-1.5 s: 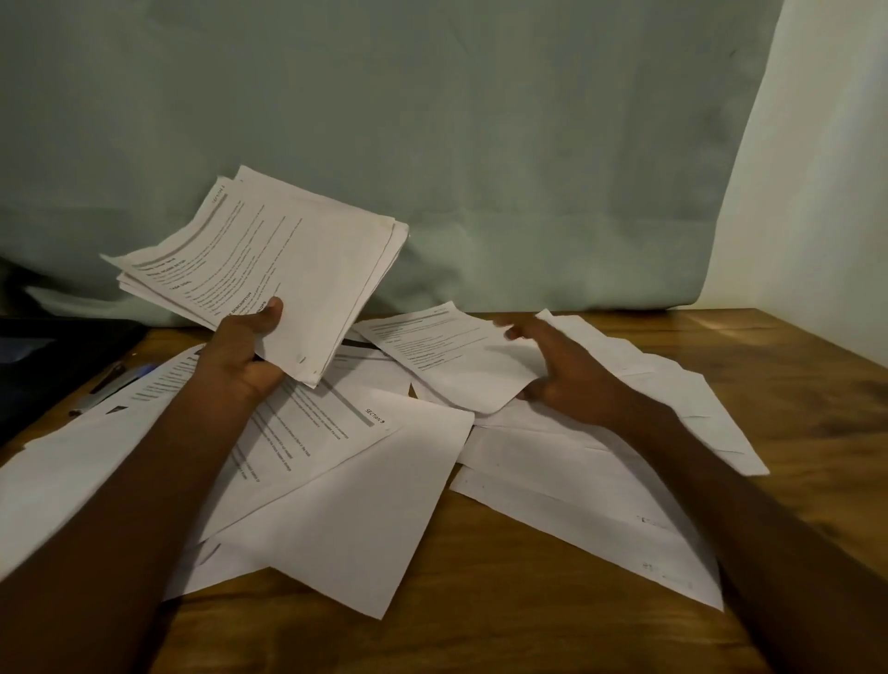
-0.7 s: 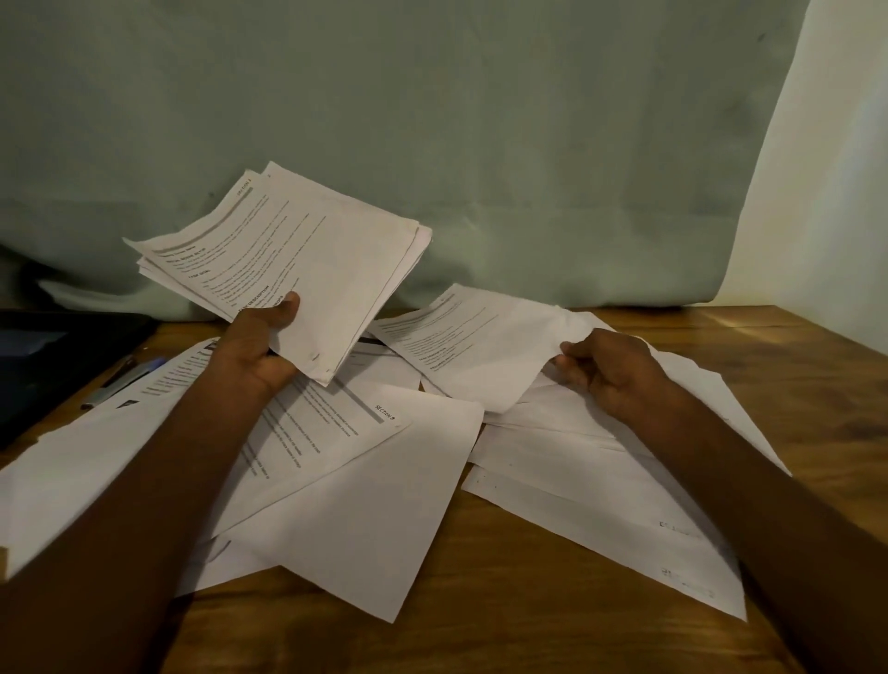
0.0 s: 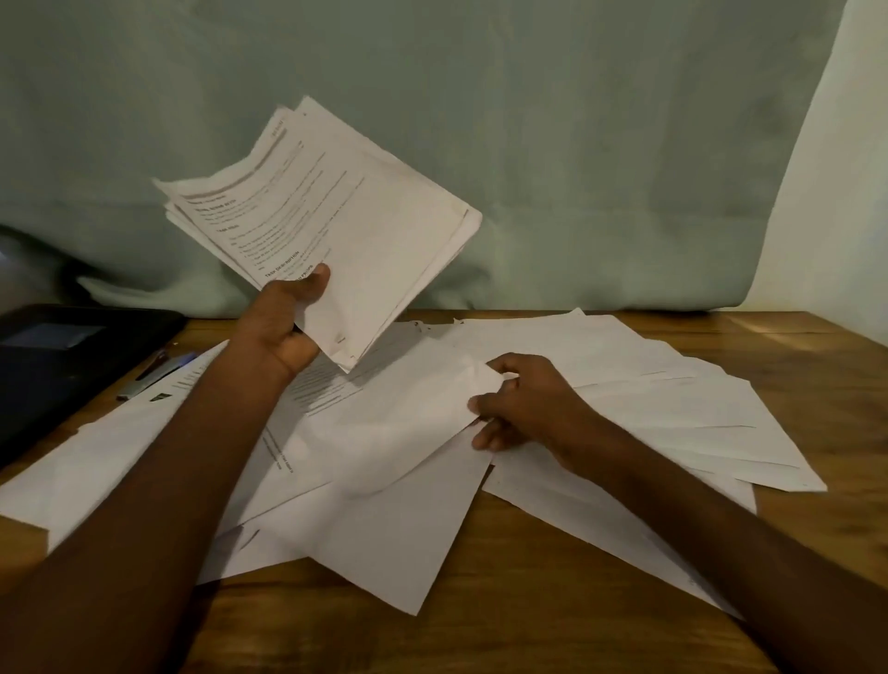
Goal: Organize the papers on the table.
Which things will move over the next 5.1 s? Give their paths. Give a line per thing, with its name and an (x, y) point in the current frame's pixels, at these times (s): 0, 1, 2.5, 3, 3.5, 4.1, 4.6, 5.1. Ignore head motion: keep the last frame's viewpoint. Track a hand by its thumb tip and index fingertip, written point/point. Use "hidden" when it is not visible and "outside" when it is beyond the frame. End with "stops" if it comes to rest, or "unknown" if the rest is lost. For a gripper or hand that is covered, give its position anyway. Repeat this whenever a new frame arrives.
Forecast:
stack of printed papers: (326, 227) (352, 266) (324, 218) (203, 147) (264, 243) (357, 284) (374, 291) (354, 257)
printed sheet with gray header: (402, 410) (315, 493) stops
printed sheet with gray header: (534, 341) (509, 292) (441, 390) (377, 300) (388, 423) stops
printed sheet with gray header: hidden hidden (553, 347) (553, 347) (553, 347) (553, 347) (553, 347) (566, 266)
left hand: (337, 276)/(346, 266) (356, 302)/(353, 281) (337, 264)/(328, 244) (253, 215)/(270, 206) (313, 280)/(318, 267) (365, 314)/(358, 295) (378, 325)/(373, 304) (356, 299)/(358, 274)
right hand: (465, 405)/(478, 376) (548, 296)/(557, 292) (493, 345)/(498, 335) (444, 335)/(405, 306) (394, 404)/(378, 390) (470, 379)/(462, 365) (497, 384)/(525, 357) (617, 274)/(607, 261)

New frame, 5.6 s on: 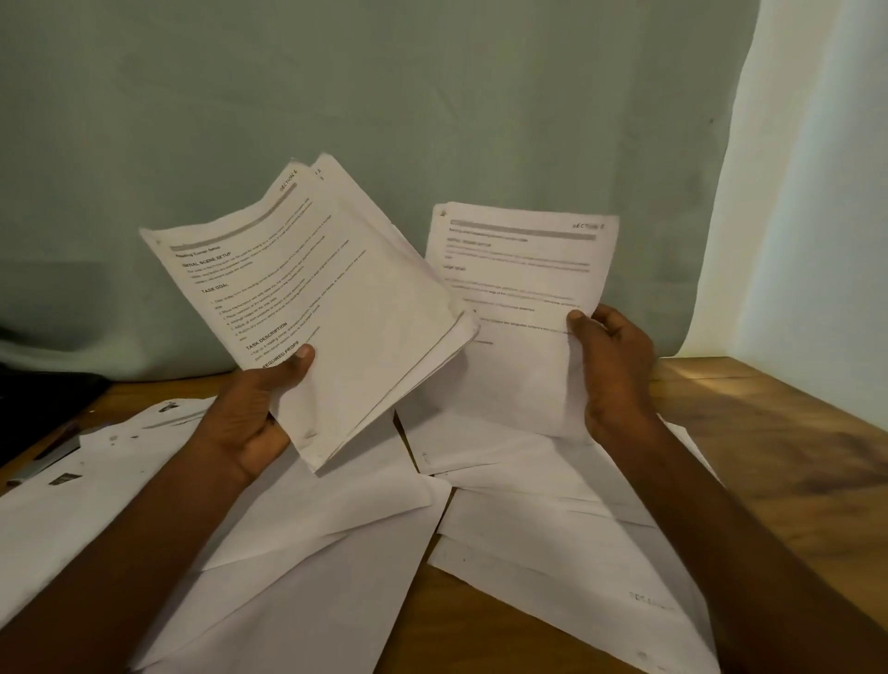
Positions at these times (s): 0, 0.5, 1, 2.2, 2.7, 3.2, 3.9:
stack of printed papers: (312, 306) (164, 239) (299, 329) (310, 329) (296, 304) (319, 337) (161, 248)
printed sheet with gray header: (516, 317) (321, 443) (308, 524) stops
printed sheet with gray header: (465, 445) (465, 445) (465, 445) (465, 445) (495, 319) (464, 397) (292, 418)
left hand: (310, 352)/(305, 316) (196, 298)/(175, 272) (308, 363)/(307, 349) (320, 364)/(314, 348) (300, 349)/(299, 319) (323, 365)/(324, 348) (177, 290)/(176, 286)
right hand: (578, 313)/(578, 300) (369, 463)/(331, 443) (457, 415)/(460, 420) (436, 458)/(452, 418) (559, 314)/(536, 312) (567, 354)/(515, 372) (391, 435)/(349, 406)

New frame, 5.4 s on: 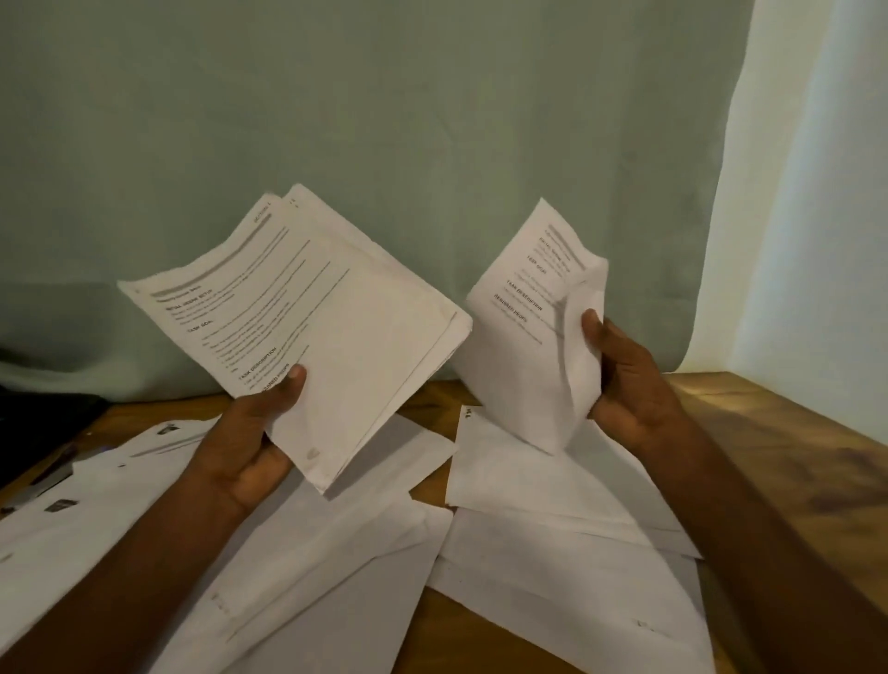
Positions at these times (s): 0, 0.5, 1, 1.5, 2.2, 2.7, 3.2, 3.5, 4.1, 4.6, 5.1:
stack of printed papers: (302, 327) (367, 344) (349, 377) (274, 324) (222, 313) (296, 297) (285, 358) (297, 317) (305, 318) (308, 314) (142, 272)
printed sheet with gray header: (534, 327) (517, 451) (484, 401) (495, 362) (341, 471) (351, 504) stops
black-banded 'Drop Essential' sheet: (534, 479) (534, 479) (534, 479) (534, 479) (534, 479) (534, 479) (508, 391) (520, 337) (484, 398) (523, 341) (367, 459)
left hand: (304, 375)/(306, 342) (348, 394)/(357, 351) (332, 412)/(333, 374) (285, 375)/(281, 340) (241, 355)/(236, 336) (303, 348)/(290, 324) (306, 398)/(293, 379) (308, 373)/(306, 338) (313, 373)/(311, 339) (308, 370)/(307, 334) (189, 333)/(165, 309)
right hand: (579, 318)/(559, 307) (538, 332)/(492, 335) (519, 377)/(508, 361) (546, 348)/(547, 354) (383, 507)/(350, 484) (491, 495)/(492, 417) (529, 409)/(525, 382) (569, 313)/(598, 265) (538, 340)/(525, 330) (585, 322)/(574, 306) (408, 475)/(365, 445)

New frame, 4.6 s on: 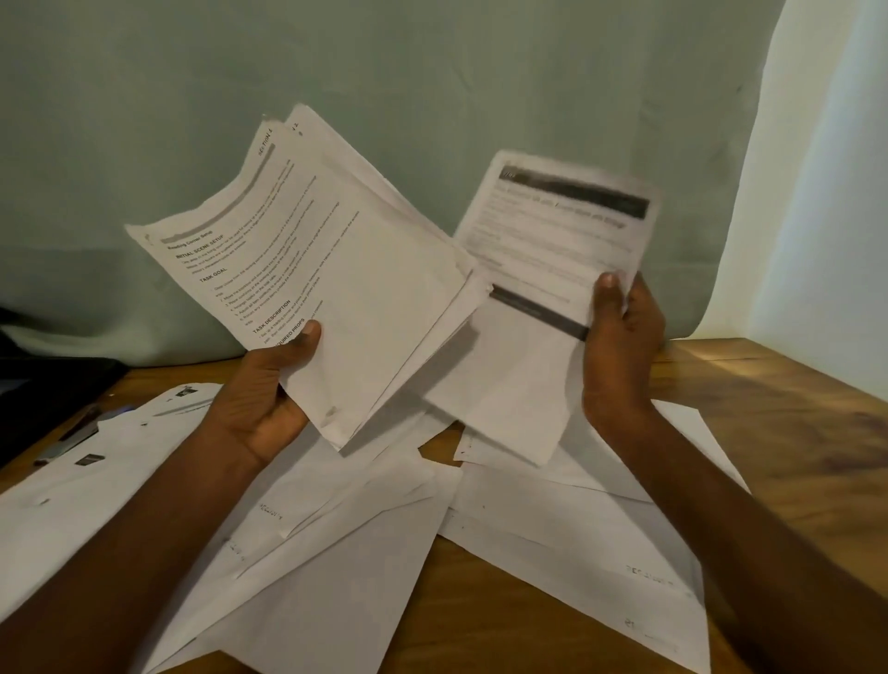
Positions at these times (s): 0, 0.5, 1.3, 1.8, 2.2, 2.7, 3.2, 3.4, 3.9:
stack of printed papers: (316, 275) (150, 232) (313, 323) (345, 284) (407, 274) (352, 292) (336, 285) (315, 274) (286, 259)
black-banded 'Drop Essential' sheet: (534, 299) (378, 416) (406, 448) (406, 448) (406, 448) (406, 448) (406, 448) (406, 448) hidden
printed sheet with gray header: (597, 459) (597, 459) (597, 459) (598, 322) (556, 404) (497, 433) (516, 346) (542, 293) (382, 431)
left hand: (319, 331)/(316, 296) (199, 294)/(175, 271) (329, 365)/(319, 342) (346, 346)/(344, 310) (389, 348)/(397, 304) (350, 352)/(350, 312) (336, 348)/(339, 308) (320, 335)/(319, 295) (297, 322)/(294, 291)
right hand: (598, 282)/(587, 266) (418, 434)/(377, 406) (510, 456)/(512, 392) (596, 272)/(596, 263) (582, 271)/(582, 249) (511, 343)/(510, 297) (564, 299)/(558, 283) (603, 271)/(601, 241) (385, 479)/(355, 438)

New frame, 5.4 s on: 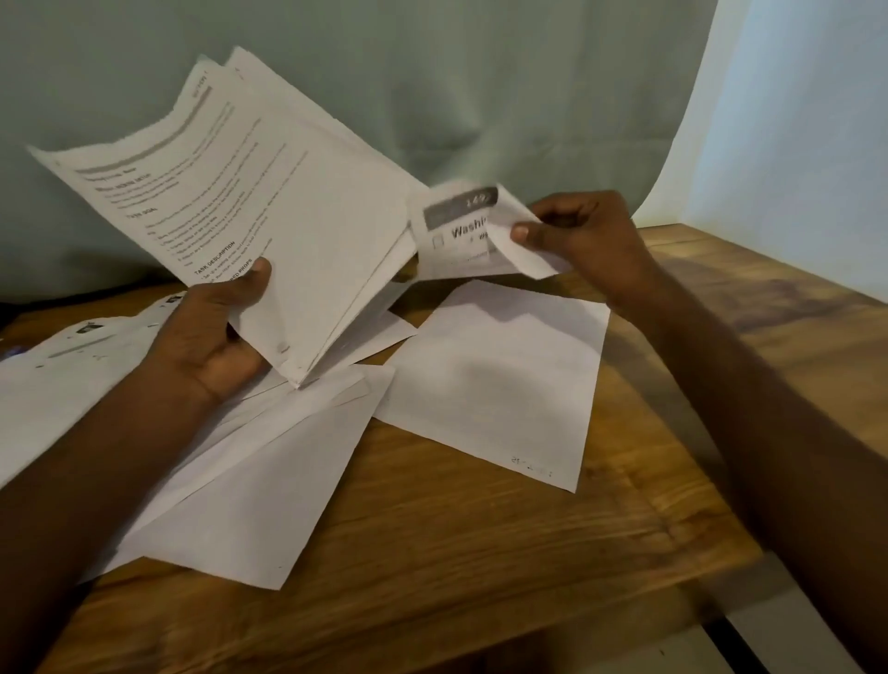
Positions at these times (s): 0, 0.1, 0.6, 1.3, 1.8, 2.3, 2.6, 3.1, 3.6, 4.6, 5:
stack of printed papers: (250, 208) (248, 202) (301, 184) (309, 206) (274, 170) (247, 194) (209, 178) (270, 229) (255, 214) (235, 188) (247, 185)
'Washing Vegetables' sheet: (479, 233) (494, 177) (505, 192) (476, 158) (467, 140) (443, 226) (351, 342) (234, 429) stops
black-banded 'Shoe Rack Organization' sheet: (499, 378) (499, 378) (499, 378) (499, 378) (499, 378) (499, 378) (499, 378) (476, 372) (475, 317) (482, 244) (484, 259)
left hand: (273, 274)/(268, 238) (263, 269)/(264, 232) (311, 272)/(320, 228) (315, 275)/(295, 230) (294, 264)/(276, 212) (265, 261)/(241, 220) (224, 243)/(198, 207) (278, 282)/(261, 249) (268, 269)/(258, 236) (252, 254)/(247, 218) (265, 262)/(266, 221)
right hand: (516, 236)/(515, 222) (536, 193)/(535, 184) (532, 185)/(503, 175) (577, 136)/(497, 154) (522, 197)/(518, 168) (495, 257)/(494, 235) (413, 321)/(418, 303) (509, 411)/(455, 325) (484, 380)/(461, 312) (548, 202)/(531, 192) (534, 208)/(525, 203)

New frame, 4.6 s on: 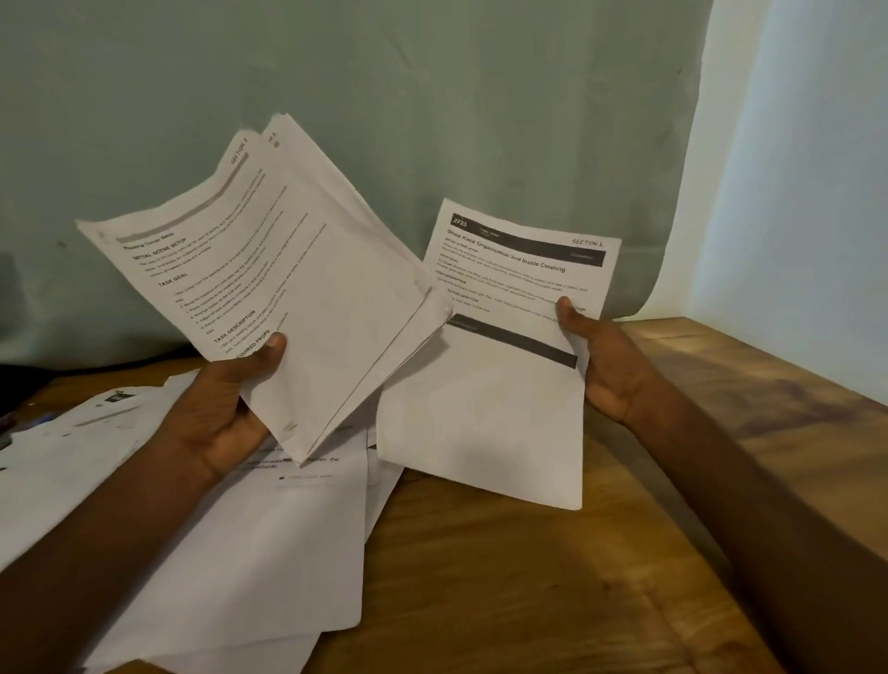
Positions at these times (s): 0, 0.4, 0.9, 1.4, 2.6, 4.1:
stack of printed papers: (277, 285) (290, 284) (270, 312) (171, 280) (225, 290) (77, 247)
printed sheet with gray header: (372, 437) (372, 437) (372, 437) (372, 437) (372, 437) (283, 272)
'Washing Vegetables' sheet: (257, 528) (257, 528) (257, 528) (257, 528) (457, 322) (500, 362)
black-banded 'Shoe Rack Organization' sheet: (499, 354) (502, 368) (516, 415) (517, 423) stops
left hand: (285, 344)/(284, 309) (295, 351)/(302, 314) (268, 359)/(258, 332) (190, 332)/(185, 318) (234, 339)/(234, 318) (121, 308)/(135, 280)
right hand: (558, 306)/(542, 294) (545, 309)/(536, 302) (547, 365)/(584, 308) (487, 401)/(492, 387) (479, 362)/(478, 358) (403, 286)/(397, 256)

